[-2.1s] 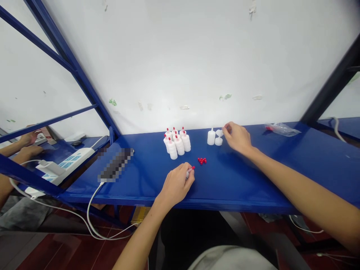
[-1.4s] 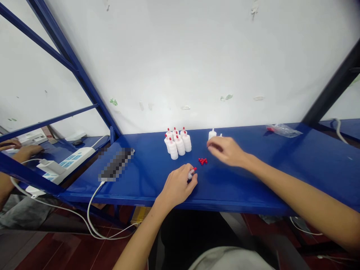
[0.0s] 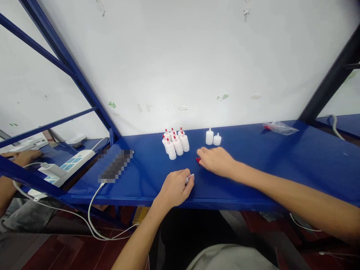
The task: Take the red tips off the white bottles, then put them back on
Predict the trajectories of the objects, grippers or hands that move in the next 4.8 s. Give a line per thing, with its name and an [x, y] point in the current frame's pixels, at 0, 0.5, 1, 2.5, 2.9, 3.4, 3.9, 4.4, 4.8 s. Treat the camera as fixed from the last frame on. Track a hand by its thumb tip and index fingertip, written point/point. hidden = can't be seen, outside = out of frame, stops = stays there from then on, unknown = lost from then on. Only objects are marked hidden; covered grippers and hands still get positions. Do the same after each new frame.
small red tip: hidden [204, 149] [204, 158] hidden hidden hidden hidden hidden hidden
small red tip: hidden hidden hidden [192, 168] [193, 170] [200, 164] [205, 159] hidden hidden
left hand: [193, 176]/[187, 183] [195, 174]/[188, 183] [195, 175]/[188, 182] [195, 174]/[192, 176] [195, 177]/[191, 181] [193, 175]/[196, 168] [197, 176]/[194, 174] [198, 177]/[192, 172] [172, 155]/[172, 163]
right hand: [200, 160]/[203, 159] [206, 153]/[202, 150] [208, 160]/[204, 158] [219, 129]/[218, 125] [191, 175]/[197, 176] [202, 152]/[210, 157] [206, 162]/[208, 161] [191, 175]/[195, 177] [220, 127]/[223, 132]

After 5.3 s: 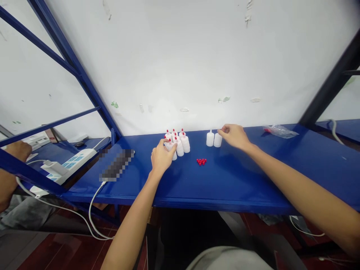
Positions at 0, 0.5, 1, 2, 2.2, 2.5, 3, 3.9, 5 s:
stack of white nozzle caps: [172, 150] [175, 165] [176, 169] [188, 173] [183, 172] [188, 175] [188, 173] [183, 172] [186, 174]
small red tip: hidden [174, 154] [181, 162] [197, 160] [200, 160] [204, 159] hidden hidden hidden
left hand: [176, 144]/[170, 143] [178, 161]/[176, 158] [180, 169]/[183, 170] [189, 176]/[193, 166] [187, 173]/[190, 165] [190, 177]/[192, 170] [192, 176]/[191, 171] [189, 171]/[185, 174] [191, 174]/[192, 169]
right hand: [219, 131]/[222, 135] [211, 139]/[214, 144] [219, 146]/[223, 149] [200, 157]/[208, 163] [209, 155]/[212, 157] [209, 162]/[210, 162] [199, 165]/[201, 163] [205, 149]/[207, 152] [209, 164]/[213, 164]

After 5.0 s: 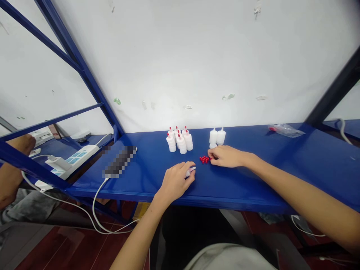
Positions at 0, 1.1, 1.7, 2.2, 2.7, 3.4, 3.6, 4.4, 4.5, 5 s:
white nozzle cap: hidden hidden hidden hidden hidden [192, 170] [209, 139] [213, 141] [213, 141] hidden
small red tip: hidden [187, 164] [194, 171] [202, 164] [209, 158] hidden hidden hidden hidden hidden
left hand: [194, 171]/[195, 166] [190, 167]/[189, 170] [190, 177]/[190, 180] [189, 179]/[193, 179] [190, 176]/[195, 174] [199, 177]/[198, 166] [197, 173]/[195, 168] [196, 175]/[192, 178] [195, 175]/[192, 179] [196, 174]/[196, 172]
right hand: [212, 161]/[216, 162] [217, 139]/[218, 140] [194, 177]/[197, 175] [197, 167]/[205, 174] [212, 160]/[215, 160] [196, 168]/[201, 171] [213, 138]/[216, 142] [194, 173]/[197, 175] [194, 172]/[198, 176] [212, 157]/[215, 157]

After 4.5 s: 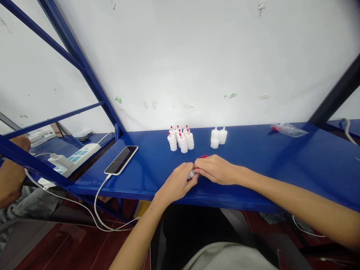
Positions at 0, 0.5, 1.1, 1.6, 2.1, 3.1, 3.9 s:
stack of white nozzle caps: [191, 175] [191, 172] [191, 172] [189, 171] [190, 171] [186, 168] [191, 166]
left hand: [196, 174]/[193, 177] [197, 173]/[197, 171] [199, 174]/[198, 168] [194, 170]/[195, 167] [197, 171]/[196, 172] [190, 167]/[192, 167] [197, 170]/[194, 160]
right hand: [195, 171]/[199, 175] [213, 156]/[217, 157] [209, 155]/[212, 156] [215, 135]/[216, 139] [215, 135]/[216, 137] [212, 154]/[220, 157] [199, 164]/[201, 168]

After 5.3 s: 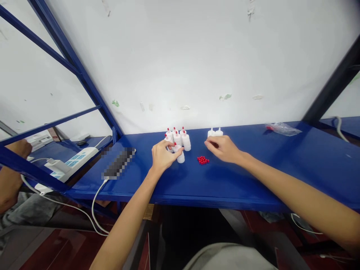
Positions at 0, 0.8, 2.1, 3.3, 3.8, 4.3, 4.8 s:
stack of white nozzle caps: [179, 154] [186, 174] [189, 171] stops
small red tip: hidden hidden hidden [195, 164] [203, 161] [209, 158] hidden
left hand: [182, 148]/[174, 147] [192, 174]/[193, 176] [196, 172]/[195, 166] [193, 171]/[193, 169] [189, 168]/[194, 162] [190, 167]/[190, 171] [190, 169]/[193, 164]
right hand: [206, 143]/[209, 150] [192, 170]/[198, 173] [210, 154]/[206, 154] [195, 166]/[201, 168] [200, 151]/[210, 160] [211, 161]/[214, 160] [198, 162]/[202, 165]

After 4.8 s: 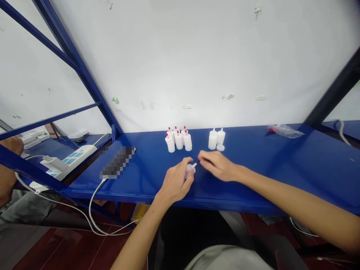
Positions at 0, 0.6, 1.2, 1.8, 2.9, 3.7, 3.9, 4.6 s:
white nozzle cap: [191, 168] [198, 166] [221, 142] [221, 145] [221, 145] [221, 145] hidden hidden
white nozzle cap: hidden hidden hidden hidden hidden [193, 168] [207, 152] [220, 142]
small red tip: hidden [193, 170] [193, 167] [194, 165] [210, 160] hidden hidden hidden
left hand: [192, 169]/[195, 165] [195, 169]/[195, 159] [193, 168]/[190, 177] [194, 172]/[196, 174] [186, 167]/[187, 169] [197, 171]/[198, 164] [194, 169]/[196, 161] [195, 169]/[194, 168]
right hand: [200, 163]/[204, 166] [202, 158]/[206, 164] [221, 136]/[225, 143] [193, 171]/[198, 170] [213, 161]/[219, 163] [198, 165]/[202, 169] [212, 146]/[213, 152] [213, 140]/[218, 145]

